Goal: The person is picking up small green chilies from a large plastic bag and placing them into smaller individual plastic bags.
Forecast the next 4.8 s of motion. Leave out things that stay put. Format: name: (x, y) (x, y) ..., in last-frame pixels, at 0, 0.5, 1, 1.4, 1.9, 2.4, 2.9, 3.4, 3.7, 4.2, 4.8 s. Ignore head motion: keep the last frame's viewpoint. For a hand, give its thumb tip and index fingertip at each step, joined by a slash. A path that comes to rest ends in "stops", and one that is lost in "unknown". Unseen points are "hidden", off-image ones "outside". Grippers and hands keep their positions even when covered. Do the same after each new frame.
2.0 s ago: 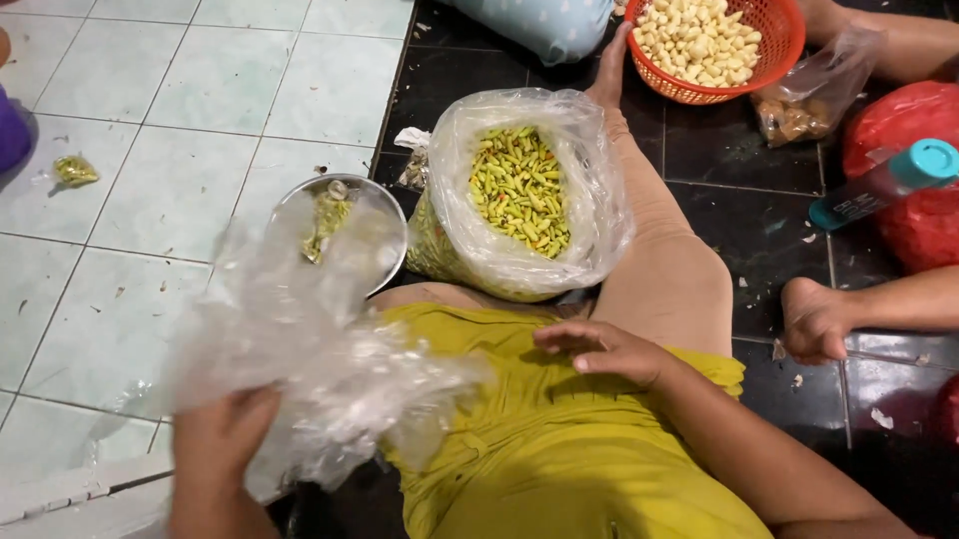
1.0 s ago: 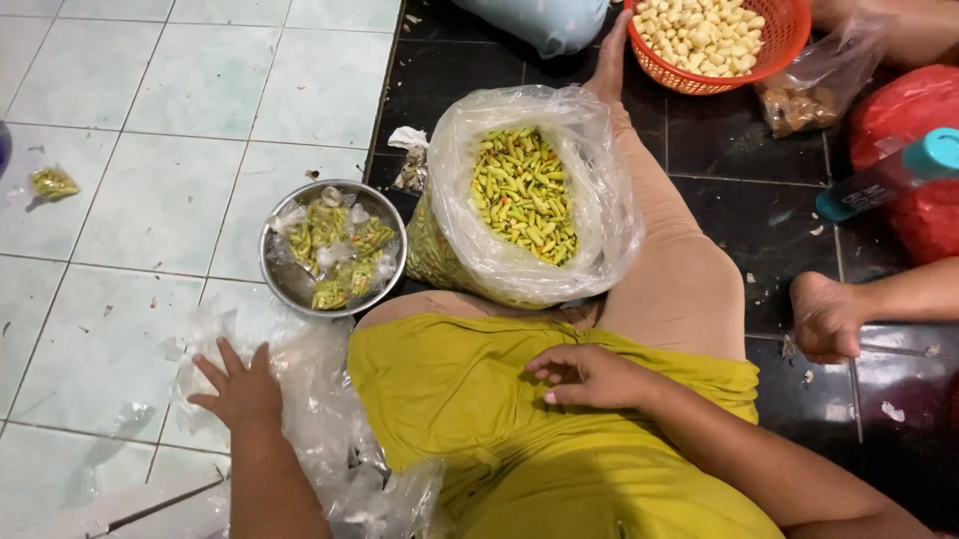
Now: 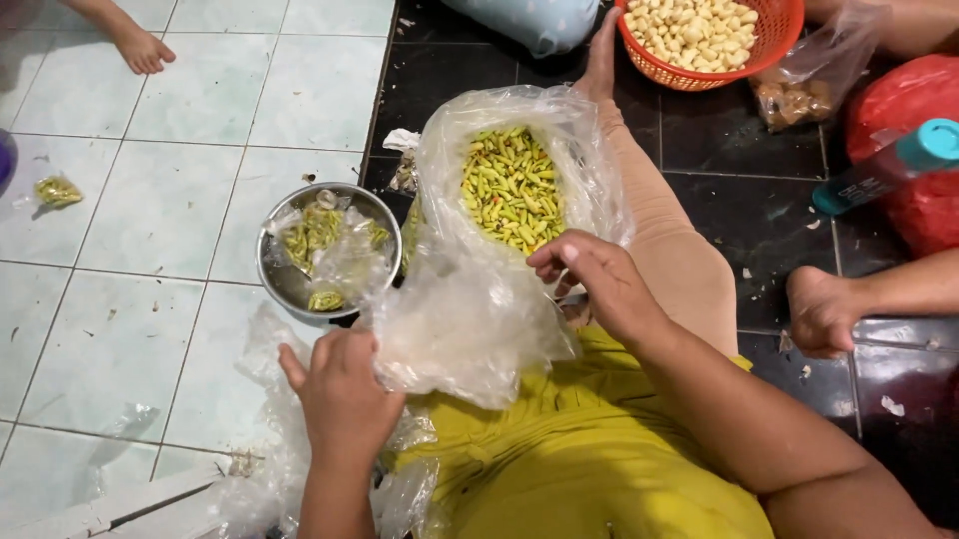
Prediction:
bundle of clear plastic bags: (435, 341) (485, 377) (306, 419) stops
small clear plastic bag: hidden (497, 273) (626, 188) (544, 302) (569, 274) (522, 275) (525, 288) (543, 300) (549, 342) (542, 329) (577, 323)
left hand: (390, 384)/(373, 351) (425, 413)/(423, 357) (295, 489)/(266, 455) (473, 369)/(456, 300) (538, 312)/(548, 308) (493, 285)/(488, 290) (562, 329)/(492, 282) (534, 318)/(545, 321) (523, 326)/(530, 354) (487, 303)/(495, 333) (592, 395)/(576, 340)
right hand: (567, 247)/(537, 266) (519, 241)/(510, 244) (732, 161)/(722, 171) (619, 219)/(629, 232) (620, 272)/(597, 250) (545, 335)/(568, 279) (561, 306)/(579, 313) (578, 312)/(566, 297) (571, 342)/(573, 358) (569, 376)/(559, 298) (590, 309)/(613, 315)

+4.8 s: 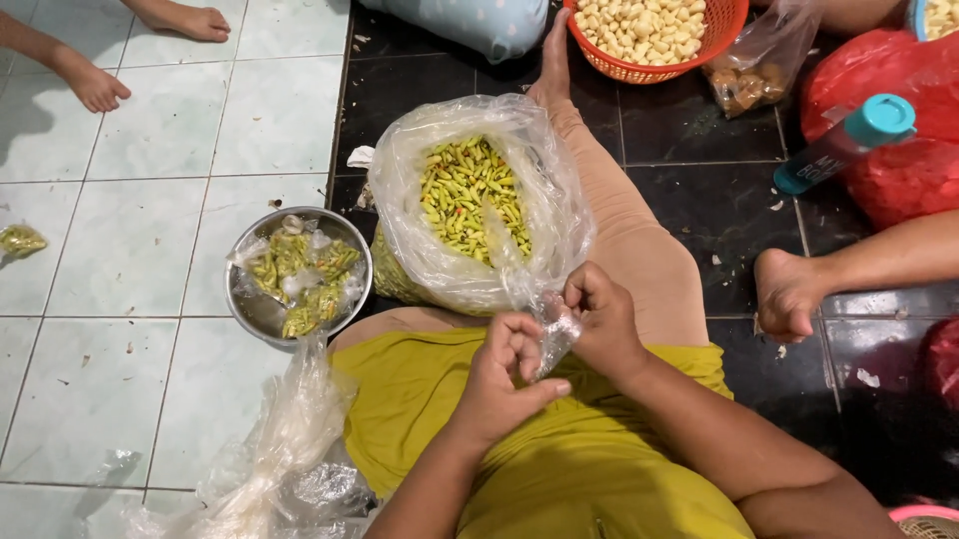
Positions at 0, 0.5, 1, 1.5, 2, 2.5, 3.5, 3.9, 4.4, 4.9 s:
small clear plastic bag: (539, 317) (505, 292) (493, 280) (480, 227) (413, 197) (425, 195) (454, 165) (452, 169) (431, 171) (428, 171)
handful of green chilies: hidden hidden hidden hidden hidden (493, 228) (452, 139) (451, 167) (430, 170) (426, 171)
left hand: (559, 387)/(538, 334) (480, 326)/(497, 290) (506, 301)/(466, 261) (493, 236)/(474, 205) (436, 194)/(383, 150) (443, 199)/(409, 154) (482, 178)/(442, 140) (488, 185)/(444, 143) (462, 187)/(421, 137) (452, 186)/(414, 139)
right hand: (552, 302)/(573, 305) (538, 311)/(551, 312) (521, 284)/(530, 289) (498, 219)/(490, 173) (480, 243)/(463, 210) (506, 244)/(494, 237) (461, 128)/(438, 124) (514, 192)/(498, 186) (503, 269)/(488, 243) (500, 203)/(483, 178)

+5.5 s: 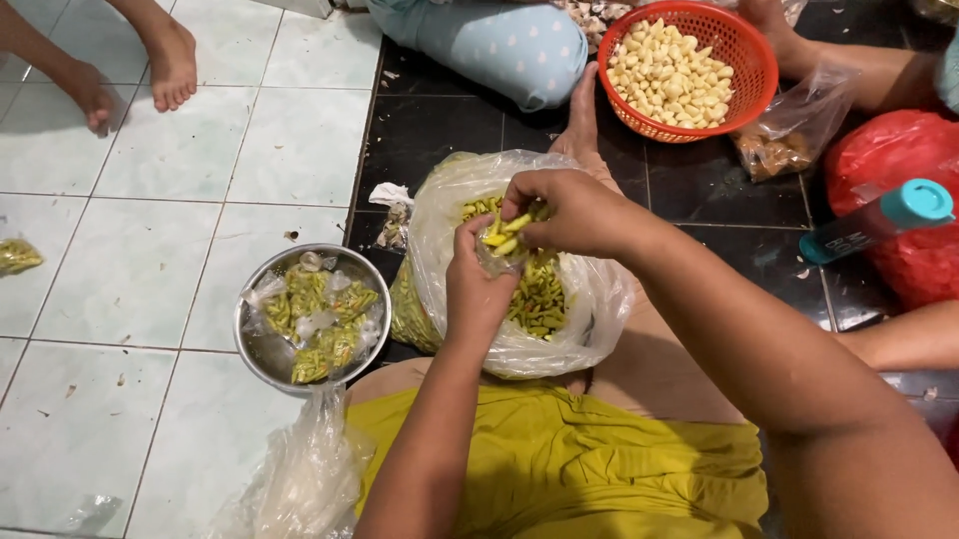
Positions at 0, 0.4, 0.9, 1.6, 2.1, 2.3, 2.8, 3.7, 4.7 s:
small clear plastic bag: (499, 249) (499, 251) (492, 259) (504, 255) (601, 333) (614, 431) (610, 472) (506, 418) (523, 414)
left hand: (523, 262)/(487, 216) (540, 261)/(497, 214) (539, 267)/(500, 226) (528, 272)/(494, 223) (617, 395)/(565, 293) (617, 457)/(608, 393) (608, 499)/(614, 509) (460, 414)/(464, 416) (524, 410)/(527, 404)
right hand: (522, 240)/(511, 221) (515, 243)/(507, 236) (507, 252)/(501, 253) (569, 223)/(546, 212) (566, 321)/(559, 332) (655, 334)/(641, 353) (716, 288)/(700, 321) (587, 462)/(609, 463) (523, 466)/(536, 446)

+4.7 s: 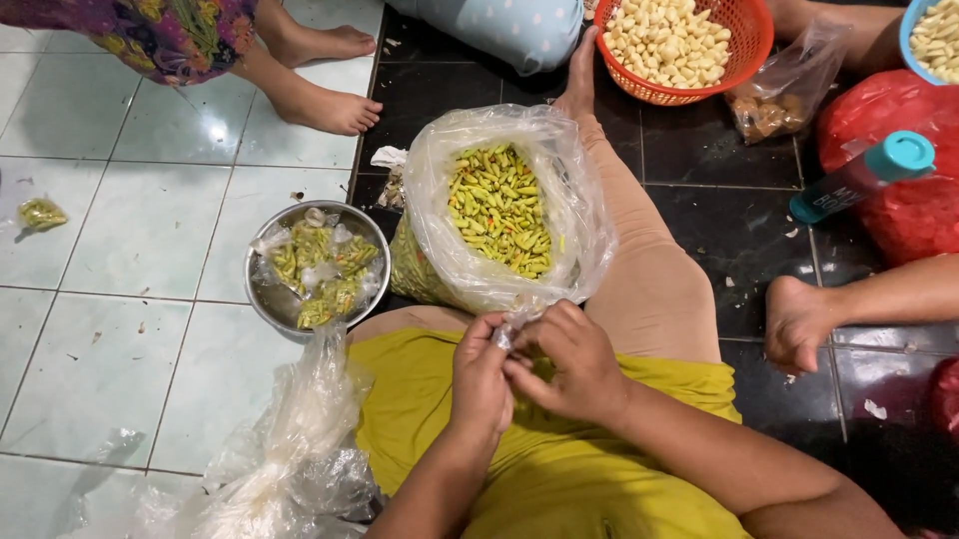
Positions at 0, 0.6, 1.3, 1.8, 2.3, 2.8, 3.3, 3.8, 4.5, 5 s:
bundle of clear plastic bags: (292, 442) (292, 442) (292, 442) (351, 413) (412, 417) (304, 462) (297, 466) stops
small clear plastic bag: (509, 332) (528, 332) (306, 268) hidden hidden hidden hidden hidden hidden hidden
small clear plastic bag: hidden hidden hidden hidden (470, 336) (503, 230) (504, 283) (491, 275) (504, 287) (501, 300)
left hand: (509, 326)/(512, 320) (532, 349)/(532, 343) (336, 349)/(285, 324) (360, 373)/(342, 340) (434, 404)/(428, 359) (297, 483)/(286, 448) (387, 353)/(370, 292) (447, 353)/(425, 324) (506, 357)/(492, 339) (488, 341)/(498, 347)
right hand: (502, 360)/(514, 344) (548, 337)/(547, 332) (538, 345)/(534, 333) (484, 365)/(465, 338) (482, 318)/(480, 317) (634, 194)/(629, 193) (629, 231)/(628, 233) (597, 247)/(602, 206) (535, 330)/(536, 329) (537, 330)/(534, 318)

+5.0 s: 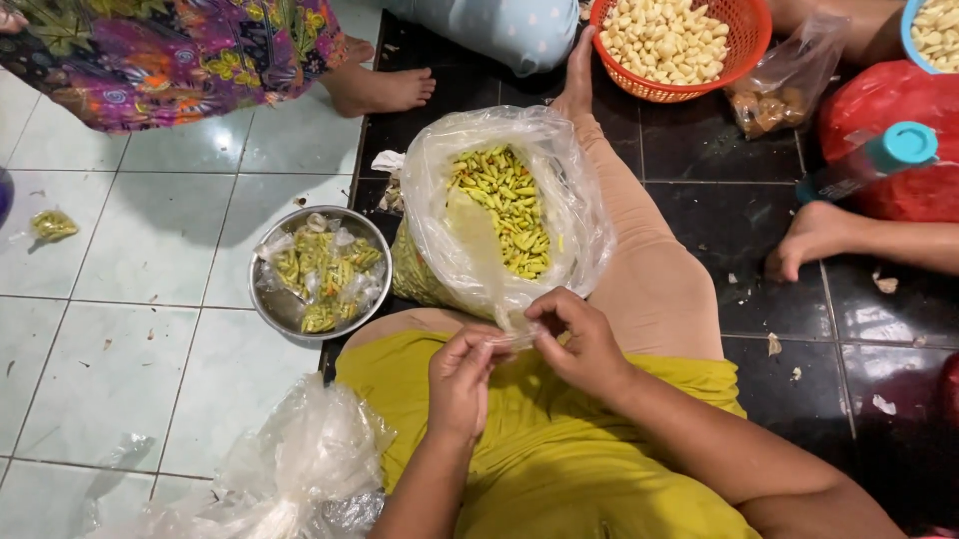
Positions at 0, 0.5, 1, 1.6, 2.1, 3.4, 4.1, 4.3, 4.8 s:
small clear plastic bag: (499, 299) (518, 334) (508, 316) (508, 283) (506, 272) (519, 299) (503, 289) (503, 281) (523, 296)
left hand: (486, 341)/(496, 346) (480, 331)/(486, 350) (503, 332)/(492, 328) (478, 309)/(475, 276) (482, 295)/(481, 282) (556, 320)/(523, 237) (477, 297)/(480, 256) (472, 276)/(471, 237) (554, 292)/(515, 248)
right hand: (535, 329)/(532, 316) (558, 342)/(552, 340) (521, 325)/(534, 320) (528, 310)/(536, 312) (528, 296)/(530, 277) (569, 334)/(539, 315) (535, 293)/(511, 286) (532, 300)/(522, 302) (525, 343)/(510, 308)

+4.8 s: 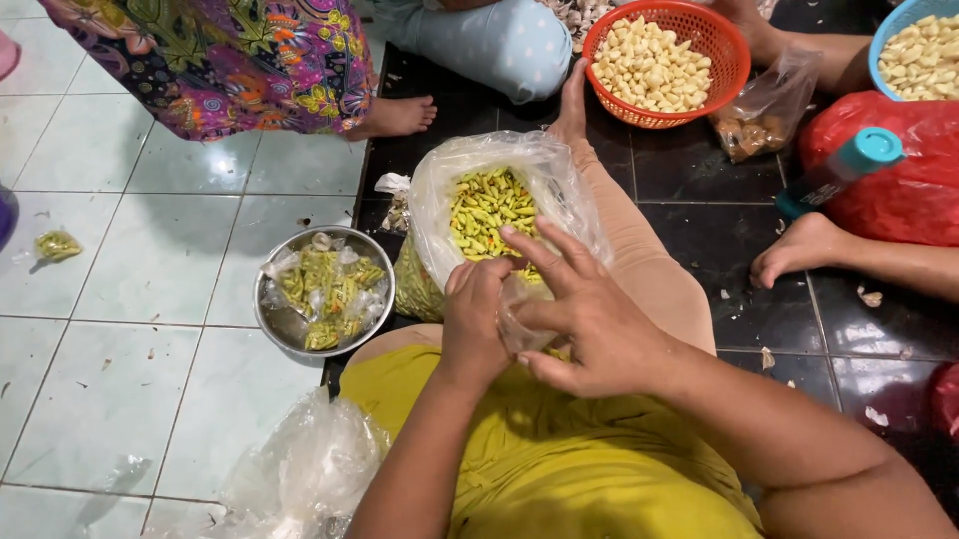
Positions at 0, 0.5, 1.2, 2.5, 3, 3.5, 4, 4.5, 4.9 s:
small clear plastic bag: (524, 314) (429, 236) (455, 199) (458, 203) (472, 201) (489, 201) (480, 191) (500, 200) (491, 202)
handful of green chilies: hidden hidden (512, 251) (454, 204) (468, 202) hidden hidden hidden hidden
handful of green chilies: hidden hidden hidden hidden (530, 156) (491, 163) (481, 172) (501, 203) hidden
left hand: (553, 311)/(516, 268) (470, 211)/(418, 183) (490, 182)/(447, 170) (498, 198)/(454, 174) (510, 208)/(473, 179) (519, 206)/(492, 184) (511, 203)/(482, 180) (521, 215)/(492, 178) (511, 228)/(500, 204)
right hand: (528, 359)/(513, 325) (528, 239)/(519, 210) (529, 267)/(522, 263) (533, 292)/(511, 277) (535, 178)/(519, 160) (509, 173)/(485, 161) (500, 157)/(475, 163) (509, 176)/(511, 169) (497, 138)/(485, 137)

